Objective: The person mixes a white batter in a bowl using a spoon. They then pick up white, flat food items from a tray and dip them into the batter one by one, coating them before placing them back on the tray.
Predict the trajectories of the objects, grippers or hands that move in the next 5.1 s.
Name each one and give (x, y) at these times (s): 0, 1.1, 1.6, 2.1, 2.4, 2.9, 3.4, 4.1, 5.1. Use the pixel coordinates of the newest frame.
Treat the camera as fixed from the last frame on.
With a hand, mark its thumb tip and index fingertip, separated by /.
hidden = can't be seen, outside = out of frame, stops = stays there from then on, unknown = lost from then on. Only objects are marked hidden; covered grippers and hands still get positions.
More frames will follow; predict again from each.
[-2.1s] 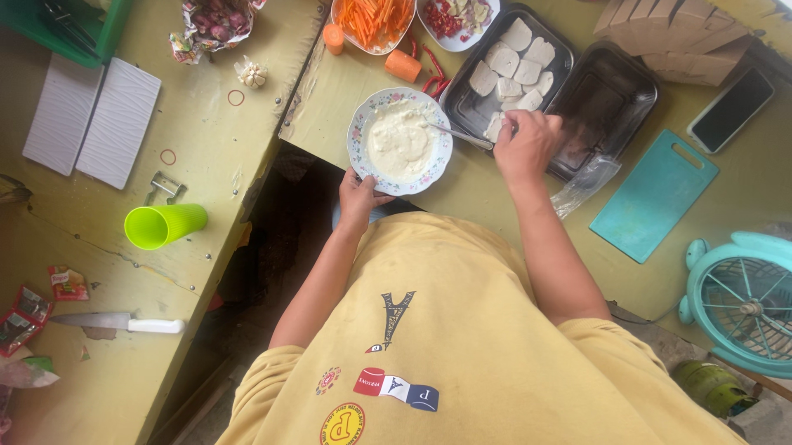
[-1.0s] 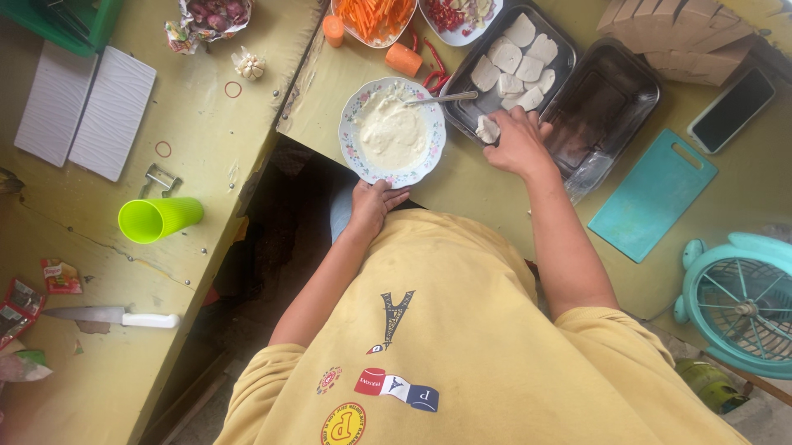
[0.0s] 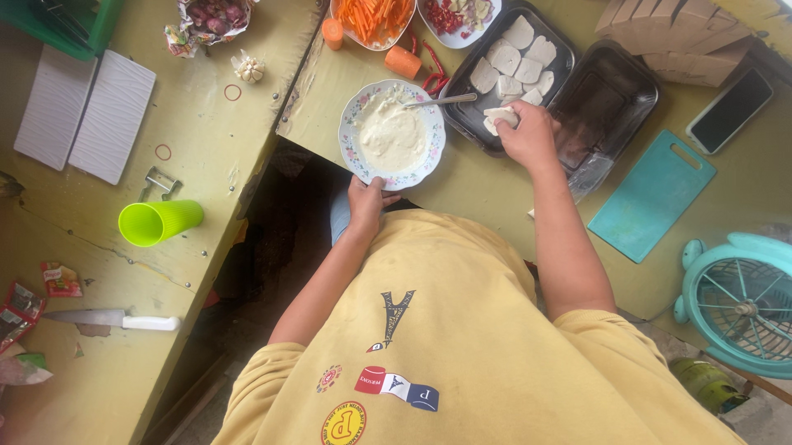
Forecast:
metal spoon: (442, 100) (433, 109) (457, 114) (445, 151) (439, 157) (440, 147) (434, 165) (440, 163) (436, 169)
white flat food slice: (499, 119) (404, 157) (404, 157) (404, 157) (405, 156) (408, 153) (407, 157) hidden hidden
left hand: (381, 180)/(377, 170) (376, 175)/(376, 166) (367, 166)/(369, 159) (371, 170)/(370, 158) stops
right hand: (495, 122)/(501, 114) (446, 111)/(457, 99) (474, 122)/(478, 125) (462, 159)/(458, 161) (455, 167)/(455, 166) (458, 158)/(453, 162) (450, 169)/(448, 173) (452, 165)/(455, 165) (446, 175)/(450, 179)

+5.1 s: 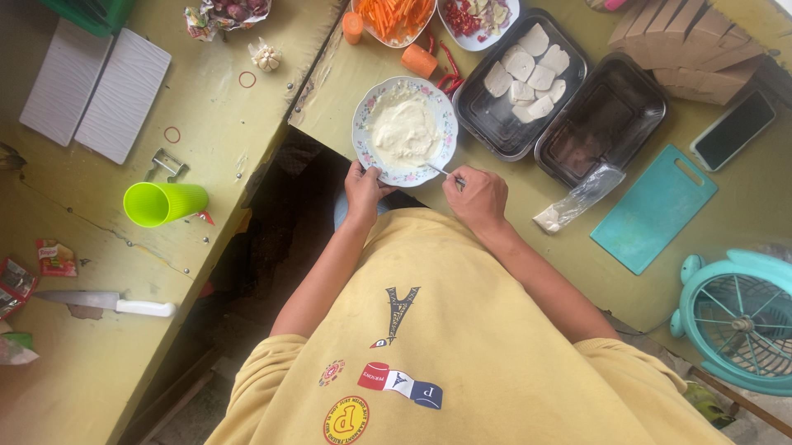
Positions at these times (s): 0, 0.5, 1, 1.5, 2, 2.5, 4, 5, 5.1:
floral bowl of batter: (405, 131) (407, 127) (409, 128) (410, 126) (407, 129) (402, 118) (408, 128) (414, 144) (415, 145)
metal spoon: (439, 169) (429, 167) (458, 140) (457, 149) (449, 157) (457, 165) stops
white flat food slice: (521, 91) (521, 91) (521, 91) (521, 91) (521, 91) (521, 91) (532, 104) (407, 131) (407, 131)
white flat food slice: (541, 108) (541, 108) (541, 108) (541, 108) (541, 108) (541, 108) hidden hidden (524, 116)
right hand: (449, 176)/(452, 180) (448, 174)/(445, 181) (468, 155)/(470, 160) (470, 156)/(471, 158) (460, 162)/(458, 165) (502, 119)/(520, 95) (535, 108)/(543, 100) (496, 117)/(505, 99) (512, 125)/(533, 98)

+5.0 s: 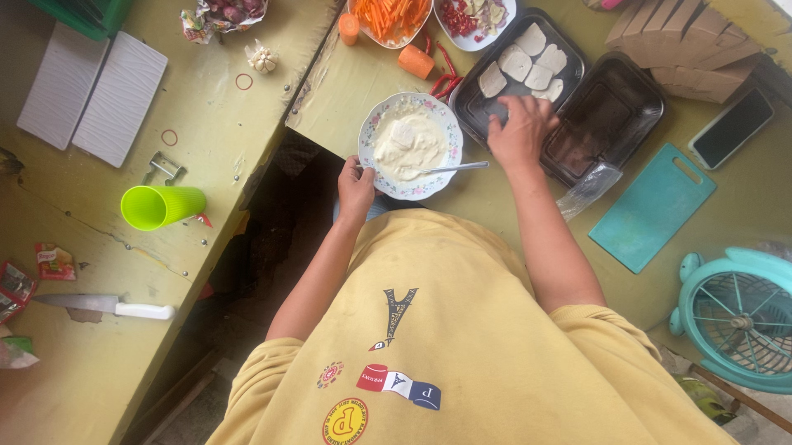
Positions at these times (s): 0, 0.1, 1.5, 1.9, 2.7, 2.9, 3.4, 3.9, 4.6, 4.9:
white flat food slice: hidden (518, 117) (497, 151) (497, 125) (418, 133) stops
white flat food slice: hidden hidden hidden hidden (510, 128) (505, 139) (510, 141) (442, 137) (420, 144) (420, 144)
white flat food slice: (491, 80) (491, 80) (491, 80) (491, 80) (491, 80) (491, 80) (491, 80) (491, 80) (482, 93) (485, 97)
right hand: (491, 118)/(499, 100) (507, 126)/(527, 99) (498, 169)/(498, 147) (492, 133)/(494, 123) (501, 138)/(514, 118) (502, 147)/(505, 134) (506, 145)/(503, 142) (436, 149)/(438, 130) (472, 109)/(486, 86) (476, 112)/(495, 93)

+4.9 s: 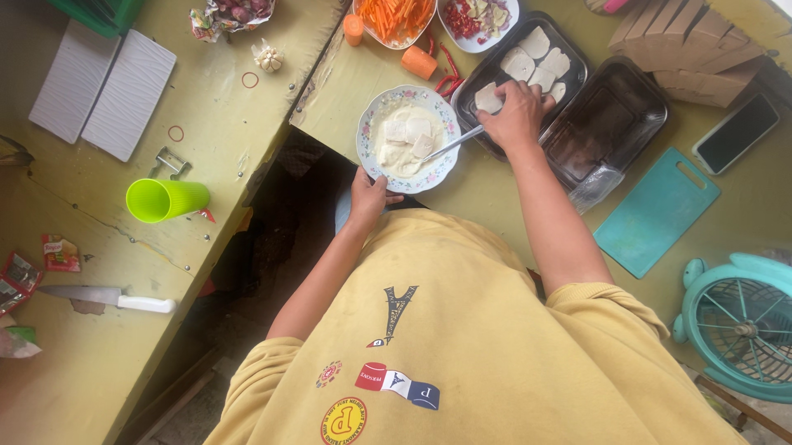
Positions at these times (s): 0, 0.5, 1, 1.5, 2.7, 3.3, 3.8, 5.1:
metal spoon: (452, 145) (452, 145) (452, 145) (436, 152) (442, 117) (434, 131) (439, 123) (455, 143)
white flat food slice: (488, 99) (513, 95) (431, 111) (397, 159) stops
left hand: (384, 177)/(382, 167) (384, 176)/(382, 164) (386, 176)/(384, 163) (383, 175)/(381, 162) (376, 173)/(368, 147) (375, 172)/(372, 152) (375, 171)/(373, 154) (377, 174)/(375, 161)
right hand: (479, 114)/(497, 95) (516, 104)/(523, 94) (438, 121)/(440, 112) (448, 155)/(452, 138) (463, 115)/(463, 112) (456, 125)/(455, 121) (473, 124)/(472, 117) (480, 142)/(480, 140)

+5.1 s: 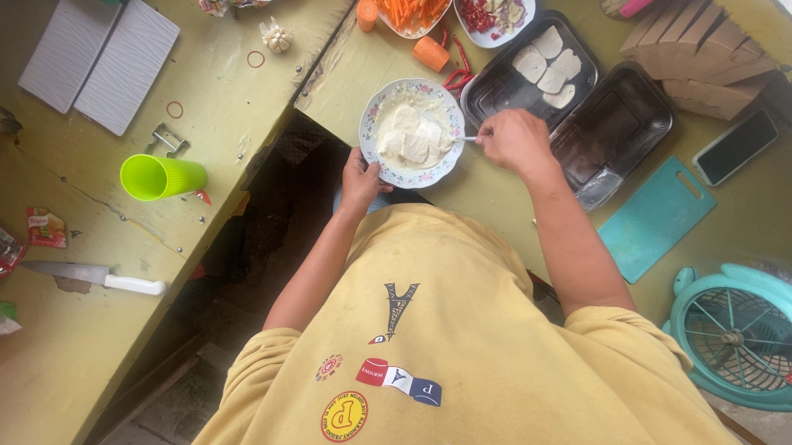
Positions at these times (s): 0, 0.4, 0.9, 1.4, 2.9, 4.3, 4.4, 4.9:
metal spoon: (464, 138) (469, 153) (467, 139) (440, 147) (442, 148) (449, 148) (446, 162) (450, 146)
right hand: (484, 141)/(484, 140) (490, 153)/(494, 155) (483, 154)/(481, 144) (471, 162)/(461, 150) (457, 153)/(452, 150) (462, 160)/(463, 157) (462, 169)/(459, 165) (466, 159)/(463, 154)

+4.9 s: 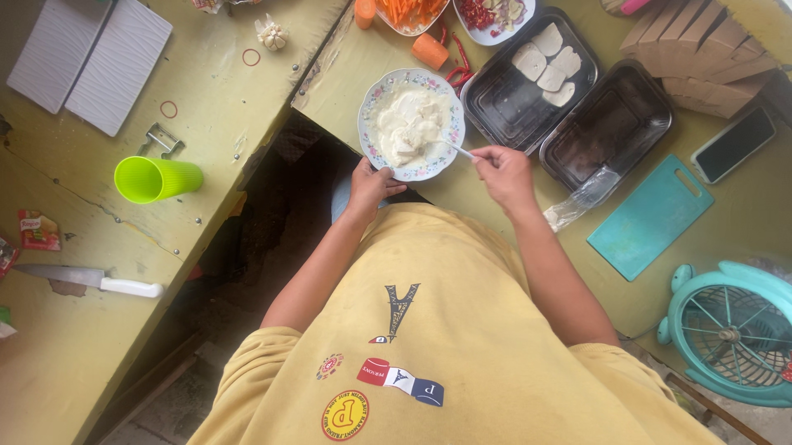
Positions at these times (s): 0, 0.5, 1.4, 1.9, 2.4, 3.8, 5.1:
metal spoon: (455, 147) (431, 151) (457, 166) (438, 178) (438, 177) (421, 146) (441, 128)
left hand: (389, 170)/(389, 156) (390, 170)/(389, 157) (393, 173)/(393, 160) (379, 155)/(382, 150) (396, 170)/(399, 159) (372, 159)/(375, 154) (379, 161)/(386, 158)
right hand: (472, 160)/(469, 155) (456, 174)/(446, 159) (470, 171)/(473, 170) (454, 182)/(453, 181) (453, 184)/(450, 183) (440, 150)/(437, 146) (456, 140)/(454, 138)

